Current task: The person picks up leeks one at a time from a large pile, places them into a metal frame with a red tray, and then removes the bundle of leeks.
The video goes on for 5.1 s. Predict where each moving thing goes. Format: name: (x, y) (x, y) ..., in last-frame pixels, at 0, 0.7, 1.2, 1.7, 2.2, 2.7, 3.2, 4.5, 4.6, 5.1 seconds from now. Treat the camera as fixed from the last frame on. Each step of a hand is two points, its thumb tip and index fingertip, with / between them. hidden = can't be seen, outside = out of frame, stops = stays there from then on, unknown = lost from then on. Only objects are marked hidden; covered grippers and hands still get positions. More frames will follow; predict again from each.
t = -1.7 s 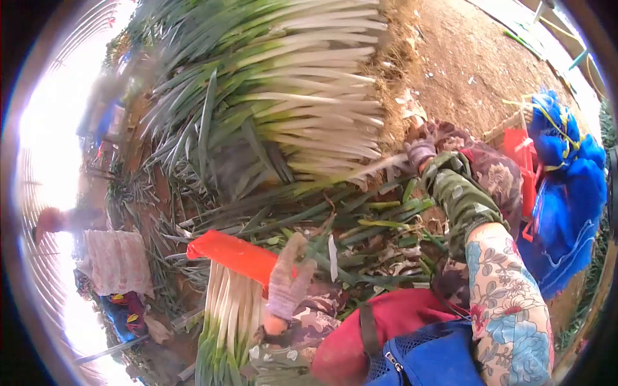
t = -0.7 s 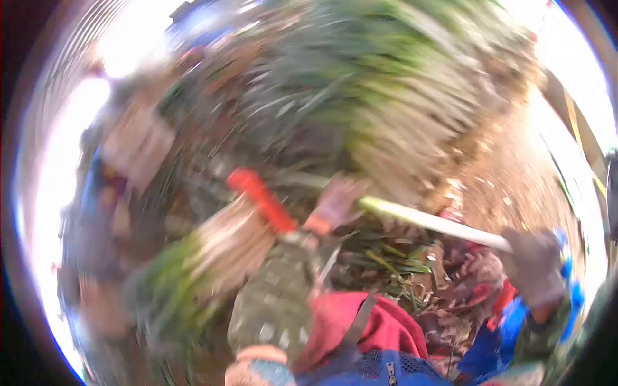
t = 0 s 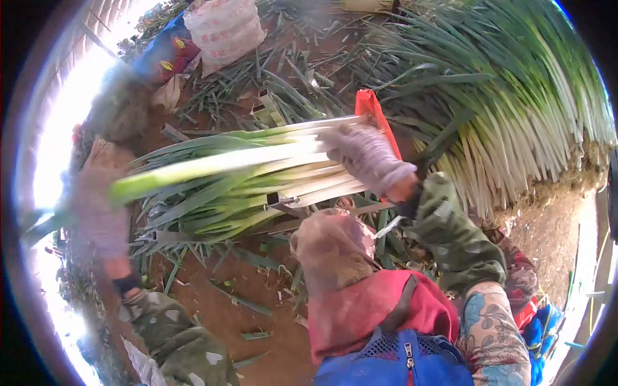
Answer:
leek with white stalk and green leaves: (179, 172) (256, 165) (253, 178) hidden hidden hidden hidden hidden hidden hidden
leek with white stalk and green leaves: hidden hidden hidden hidden hidden hidden (524, 109) (497, 162) (497, 166) (476, 168)
left hand: (112, 186)/(106, 172) (244, 187)/(238, 176) (246, 187)/(238, 177) (185, 196)/(181, 195) (238, 174)/(229, 168) (301, 142)/(294, 123) (478, 179)/(478, 174) (489, 152)/(490, 152) (488, 150)/(490, 144) (479, 162)/(484, 150)
right hand: (339, 155)/(332, 144) (316, 172)/(313, 144) (318, 173)/(313, 146) (315, 170)/(311, 150) (313, 174)/(313, 146) (341, 169)/(333, 142) (533, 151)/(534, 146) (517, 265)/(504, 263) (518, 267)/(502, 268) (490, 140)/(488, 126)

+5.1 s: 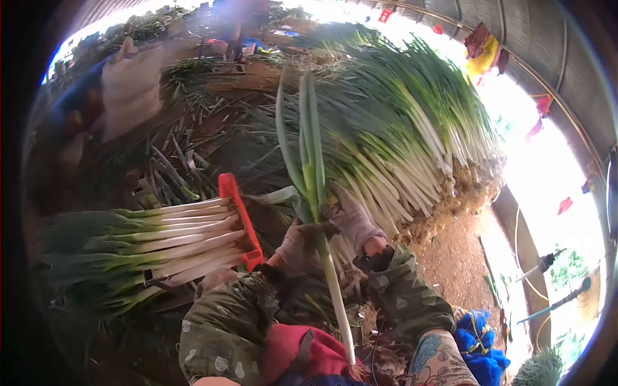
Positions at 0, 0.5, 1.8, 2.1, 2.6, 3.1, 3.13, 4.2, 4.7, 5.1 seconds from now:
leek with white stalk and green leaves: (320, 232) (280, 224) (253, 231) (109, 231) (139, 258) (144, 252) (145, 252) hidden hidden hidden
thick leek with green leaves: hidden hidden hidden hidden hidden hidden hidden (375, 161) (369, 157) (358, 157)
dry brown leaf strip: hidden hidden hidden hidden hidden hidden hidden (353, 143) (353, 143) (343, 151)
left hand: (320, 226)/(326, 214) (281, 227)/(286, 214) (189, 166)/(208, 160) unknown
right hand: (330, 205)/(329, 192) (324, 246)/(324, 234) (360, 335)/(356, 324) (226, 249)/(216, 235) (216, 255)/(213, 243) (198, 253)/(194, 233) (198, 253)/(194, 233) (342, 236)/(341, 227) (387, 190)/(393, 182) (383, 205)/(387, 203)

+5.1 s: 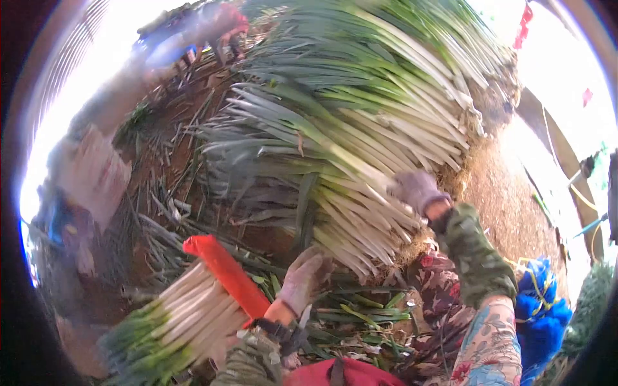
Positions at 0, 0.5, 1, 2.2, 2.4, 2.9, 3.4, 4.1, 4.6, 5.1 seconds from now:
thick leek with green leaves: (323, 145) (316, 252) (308, 271) (327, 321) (336, 342) (321, 332) outside (147, 378) (165, 354) (169, 353)
dry brown leaf strip: (300, 143) (263, 243) hidden hidden (246, 219) (201, 297) (201, 297) (201, 297) (201, 297) (266, 257)
left hand: (316, 257)/(318, 246) (323, 224)/(328, 218) (288, 214)/(269, 211) (291, 242)/(289, 232) (197, 239)/(198, 234) (279, 290)/(303, 286) (260, 261)/(283, 250) unknown
right hand: (392, 190)/(397, 181) (400, 327)/(397, 317) (396, 354)/(398, 339) (425, 379)/(424, 364) (430, 381)/(430, 365) (416, 371)/(415, 356) outside (193, 343)/(188, 337) (208, 317)/(213, 307) (265, 267)/(259, 266)

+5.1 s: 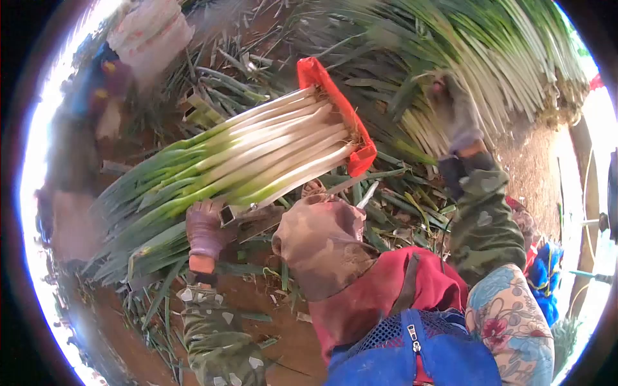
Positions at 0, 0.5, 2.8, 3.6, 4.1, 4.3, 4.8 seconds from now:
slender curved leek: (415, 154) (415, 154) (415, 154) (419, 144) (466, 160) (482, 173) (475, 130)
left hand: (232, 225)/(223, 202) (218, 231)/(209, 214) (222, 228)/(219, 215) (428, 140)/(434, 126) (457, 173)/(466, 135) (478, 190)/(483, 168) (475, 137)/(488, 127)
right hand: (434, 82)/(427, 81) (320, 163)/(310, 154) (331, 208)/(322, 198) (486, 173)/(485, 171) (547, 190)/(552, 185) (570, 205)/(573, 202) (542, 268)/(533, 258)

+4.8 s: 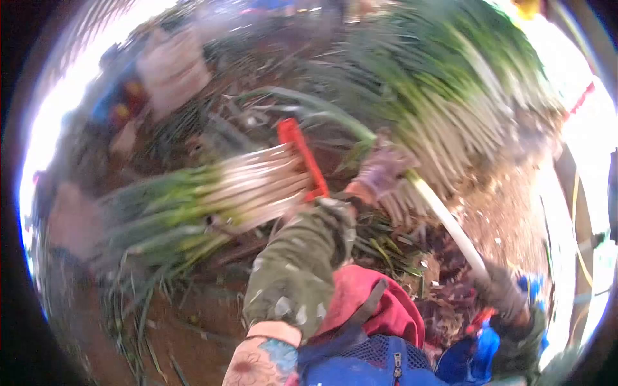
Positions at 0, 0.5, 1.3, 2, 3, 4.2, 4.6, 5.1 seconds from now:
slender curved leek: (404, 168) (387, 173) (194, 209) (198, 206) (187, 220) stops
left hand: (404, 174)/(414, 164) (378, 183)/(380, 158) (157, 216)/(156, 204) (195, 231)/(199, 212) (162, 269)/(149, 247) (151, 253)/(149, 245) (146, 251)/(146, 249) (187, 366)/(184, 367)

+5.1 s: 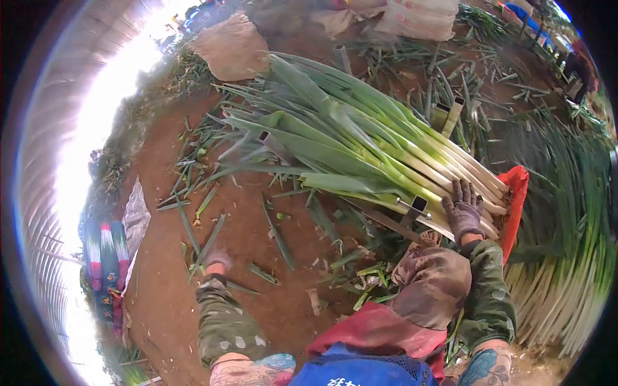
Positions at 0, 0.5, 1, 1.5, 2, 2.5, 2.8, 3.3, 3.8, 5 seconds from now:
leek with white stalk and green leaves: hidden hidden hidden hidden hidden hidden (578, 275) (588, 263) (582, 293) (496, 185)
left hand: (232, 248)/(227, 245) (303, 142)/(296, 144) (266, 100)/(255, 96) (347, 120)/(339, 118) (332, 137)/(331, 134) (501, 189)/(500, 167) (550, 302)/(545, 298) (543, 287)/(542, 284) (543, 308)/(540, 308) (422, 22)/(429, 23)
right hand: (444, 200)/(455, 179) (445, 201)/(456, 180) (446, 201)/(458, 179) (445, 200)/(456, 180) (445, 202)/(454, 184) (496, 277)/(498, 258) (530, 315)/(539, 310) (547, 316)/(556, 315) (534, 338)/(529, 337) (524, 337)/(536, 321)

